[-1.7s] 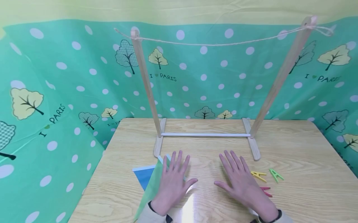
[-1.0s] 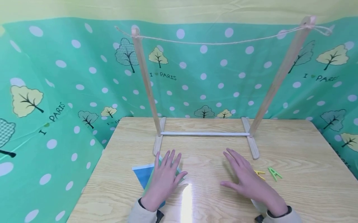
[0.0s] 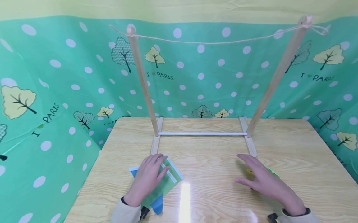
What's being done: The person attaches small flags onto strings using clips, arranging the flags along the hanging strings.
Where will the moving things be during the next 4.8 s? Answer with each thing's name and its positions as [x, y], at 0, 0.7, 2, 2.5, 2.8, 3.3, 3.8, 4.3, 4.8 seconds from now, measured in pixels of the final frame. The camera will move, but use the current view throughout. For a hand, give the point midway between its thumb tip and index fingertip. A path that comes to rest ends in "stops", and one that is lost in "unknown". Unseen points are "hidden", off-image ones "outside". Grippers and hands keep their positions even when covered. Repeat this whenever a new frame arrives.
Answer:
green triangular flag: [160, 188] [160, 188] [158, 186] [159, 186] [158, 186] [161, 187] [164, 189] [166, 187] [170, 184]
blue triangular flag: [156, 201] [156, 201] [156, 201] [156, 201] [156, 201] [147, 188] [148, 189] [149, 188] [152, 187]
yellow clip: [251, 172] [251, 172] [254, 173] [254, 173] [254, 172] [255, 168] stops
left hand: [165, 164] [166, 169] [163, 168] stops
right hand: [236, 168] [245, 170] [253, 178] [253, 178] [253, 176] [253, 173] [253, 172] [253, 171] [253, 169]

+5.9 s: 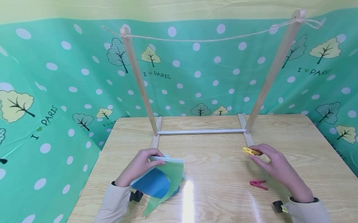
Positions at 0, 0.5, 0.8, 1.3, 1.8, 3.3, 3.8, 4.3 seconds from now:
green triangular flag: [171, 174] [172, 170] [171, 168] [169, 167] [170, 162] [172, 147] [173, 140] [176, 133]
yellow clip: [251, 151] [252, 150] [253, 149] [254, 147] [252, 145] [238, 133] [233, 125] [226, 112]
left hand: [163, 163] [160, 160] [160, 159] [159, 157] [159, 151] [157, 136] [156, 131] [157, 124]
right hand: [249, 155] [250, 154] [252, 151] [255, 149] [252, 149] [240, 133] [235, 126] [226, 113]

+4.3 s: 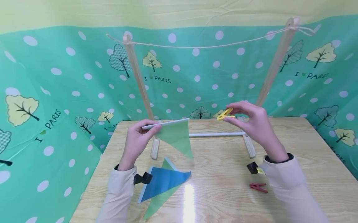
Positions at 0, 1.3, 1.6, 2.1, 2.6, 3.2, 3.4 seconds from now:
green triangular flag: [176, 135] [171, 121] [173, 116] [174, 107] [173, 98] [175, 85] [175, 81]
yellow clip: [225, 115] [207, 93] [204, 89] [197, 77] [189, 68] [180, 55] [177, 51]
left hand: [157, 126] [153, 108] [155, 104] [155, 94] [155, 83] [156, 69] [153, 64]
right hand: [225, 115] [206, 90] [202, 90] [195, 75] [186, 64] [177, 48] [175, 44]

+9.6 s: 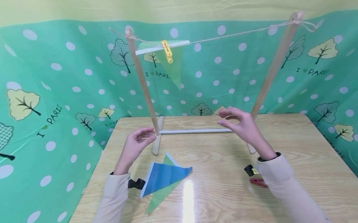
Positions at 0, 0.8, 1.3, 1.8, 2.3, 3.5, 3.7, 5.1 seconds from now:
left hand: [151, 134] [152, 151] [153, 157] [152, 162] [153, 165] [152, 164] [150, 166] [150, 170]
right hand: [218, 119] [223, 131] [227, 140] [231, 146] [233, 151] [251, 169] [254, 173] [258, 181]

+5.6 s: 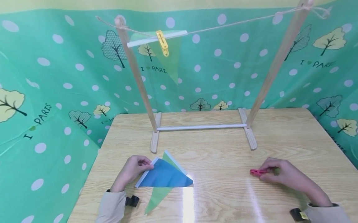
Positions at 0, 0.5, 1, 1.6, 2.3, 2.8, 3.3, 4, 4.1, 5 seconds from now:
blue triangular flag: [163, 176] [164, 172] [166, 166] [167, 156] [170, 150] [173, 145] [179, 139] [184, 134] [187, 134] [192, 124]
green triangular flag: [160, 192] [163, 190] [167, 185] [172, 178] stops
red clip: [258, 172] [258, 168] [261, 165] [263, 154] [259, 146] [244, 137] [239, 128] [235, 112] [234, 109] [228, 92]
left hand: [149, 168] [150, 165] [154, 157] [154, 146] [157, 137] [161, 132] [166, 127] [174, 121] [176, 119] [181, 108]
right hand: [259, 176] [259, 171] [261, 168] [264, 158] [258, 147] [245, 139] [239, 130] [239, 113] [238, 109] [231, 90]

